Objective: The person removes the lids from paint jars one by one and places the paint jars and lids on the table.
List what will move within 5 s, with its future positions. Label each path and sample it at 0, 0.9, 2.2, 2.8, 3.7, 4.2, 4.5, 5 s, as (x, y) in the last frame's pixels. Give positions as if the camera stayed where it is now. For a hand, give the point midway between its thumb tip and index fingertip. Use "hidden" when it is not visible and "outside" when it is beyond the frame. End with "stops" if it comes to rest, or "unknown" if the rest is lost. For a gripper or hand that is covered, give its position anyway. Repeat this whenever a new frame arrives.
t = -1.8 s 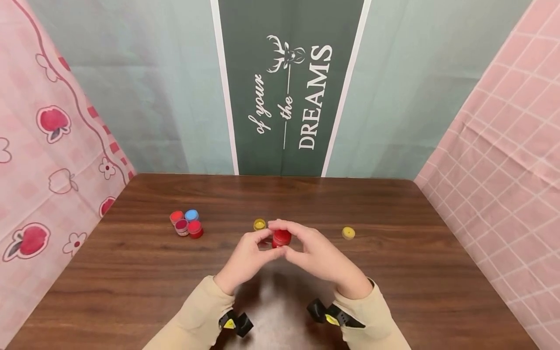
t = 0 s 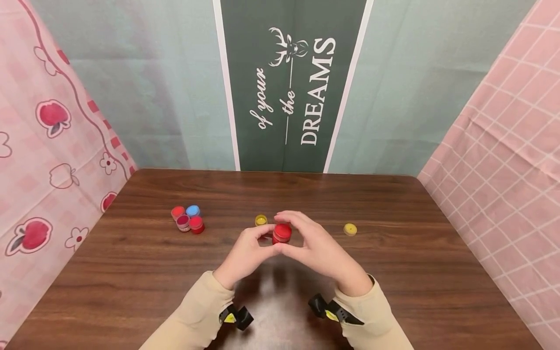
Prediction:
right hand: (280, 236) (280, 234) (285, 237) (284, 230) (283, 235) (286, 245) (282, 230) (286, 241)

